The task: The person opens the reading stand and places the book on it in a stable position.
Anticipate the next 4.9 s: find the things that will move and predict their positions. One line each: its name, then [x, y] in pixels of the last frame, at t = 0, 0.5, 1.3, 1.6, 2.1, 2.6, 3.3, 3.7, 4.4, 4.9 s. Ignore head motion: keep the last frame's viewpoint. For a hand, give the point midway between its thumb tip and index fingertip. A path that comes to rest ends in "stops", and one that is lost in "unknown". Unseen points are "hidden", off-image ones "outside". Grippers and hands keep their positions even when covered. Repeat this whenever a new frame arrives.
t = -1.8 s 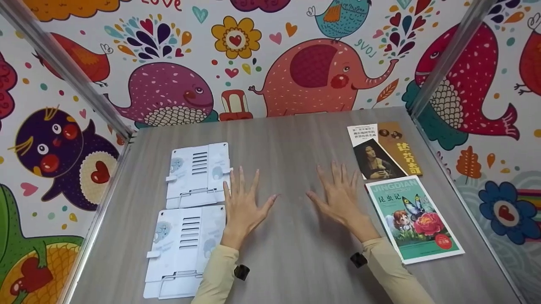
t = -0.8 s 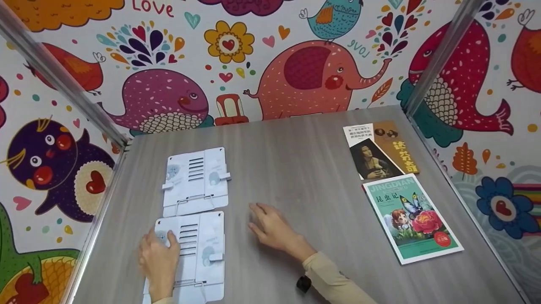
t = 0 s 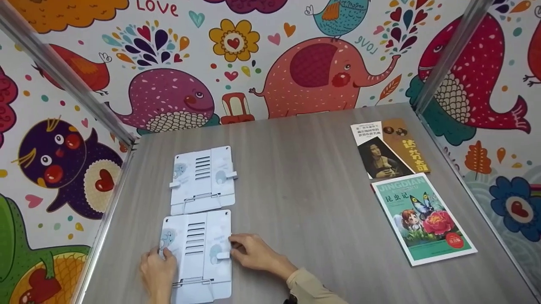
pale blue folding book stand: [194, 256] [196, 256] [239, 250] [258, 242] [287, 222] [297, 212] [300, 200] stops
left hand: [160, 253] [160, 255] [199, 252] [220, 243] [250, 221] [262, 210] [266, 198] [266, 196] stops
right hand: [230, 248] [230, 248] [270, 235] [289, 227] [317, 212] [327, 202] [333, 200] [330, 227] stops

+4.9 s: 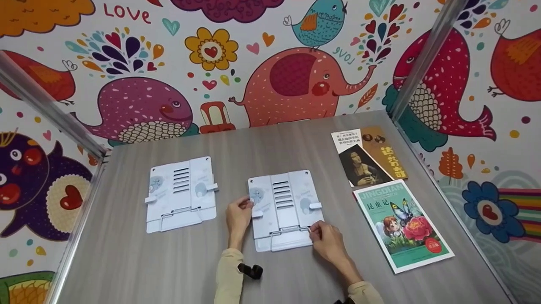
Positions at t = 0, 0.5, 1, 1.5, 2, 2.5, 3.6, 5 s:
pale blue folding book stand: [285, 209] [284, 210] [284, 210] [284, 209] [284, 210] [285, 210] [286, 206] [290, 227]
left hand: [251, 205] [250, 204] [249, 204] [250, 204] [250, 205] [249, 206] [245, 199] [245, 224]
right hand: [313, 239] [311, 238] [311, 239] [311, 240] [313, 230] [318, 201] [322, 188] [337, 207]

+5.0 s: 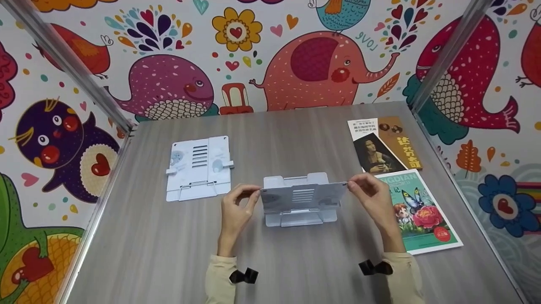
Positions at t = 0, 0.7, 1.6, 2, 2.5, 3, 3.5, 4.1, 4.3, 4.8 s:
pale blue folding book stand: [302, 201] [302, 202] [297, 192] [294, 191] [291, 188] [290, 189] [292, 190] [293, 189] [294, 188] [299, 184]
left hand: [259, 195] [259, 193] [264, 156] [272, 153] [279, 155] [280, 168] [287, 198] [294, 197] [297, 196] [309, 195]
right hand: [349, 186] [350, 195] [328, 209] [313, 213] [297, 210] [300, 209] [318, 200] stops

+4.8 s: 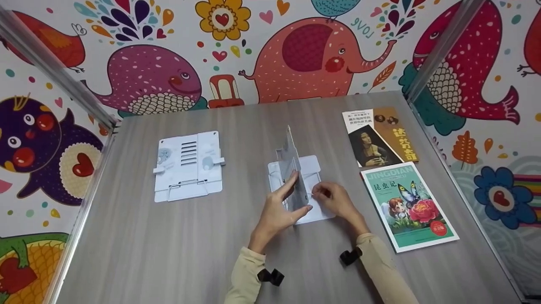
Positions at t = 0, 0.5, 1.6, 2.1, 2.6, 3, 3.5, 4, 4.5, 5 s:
pale blue folding book stand: [293, 182] [300, 176] [302, 176] [303, 179] [303, 178] [302, 178] [294, 179] [285, 178] [287, 174] [286, 171]
left hand: [304, 194] [316, 193] [317, 192] [280, 157] [286, 151] [284, 153] [268, 158] [251, 168] [248, 179] [249, 183]
right hand: [314, 198] [318, 196] [322, 196] [335, 199] [324, 209] [320, 211] [316, 211] [321, 192] [325, 176] [324, 167]

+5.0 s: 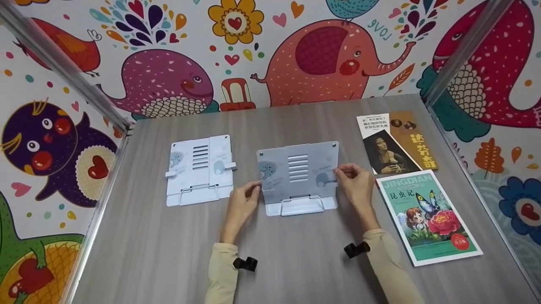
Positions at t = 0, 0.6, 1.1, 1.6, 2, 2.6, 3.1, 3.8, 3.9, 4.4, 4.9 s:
green book with butterfly cover: [428, 216] [428, 216] [428, 216] [417, 216] [404, 217] [400, 214] [385, 182] [326, 151] [320, 147] [305, 148] [300, 156]
left hand: [260, 189] [275, 182] [361, 207] [374, 214] [371, 215] [360, 208] [344, 180] [287, 154] [282, 153] [268, 155] [264, 164]
right hand: [338, 174] [382, 178] [430, 199] [440, 211] [432, 222] [426, 216] [417, 185] [358, 156] [352, 153] [336, 149] [330, 157]

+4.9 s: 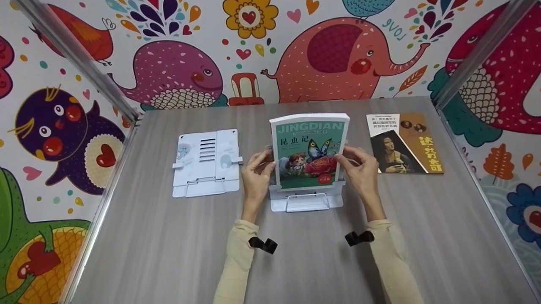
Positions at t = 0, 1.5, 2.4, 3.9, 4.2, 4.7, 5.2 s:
pale blue folding book stand: [306, 194] [306, 185] [326, 159] [335, 138] stops
green book with butterfly cover: [309, 153] [307, 166] [330, 140] [338, 117] stops
left hand: [272, 159] [272, 205] [293, 178] [295, 168] [282, 188] [235, 228] [189, 211]
right hand: [338, 155] [338, 198] [348, 175] [352, 161] [335, 176] [269, 216] [248, 205]

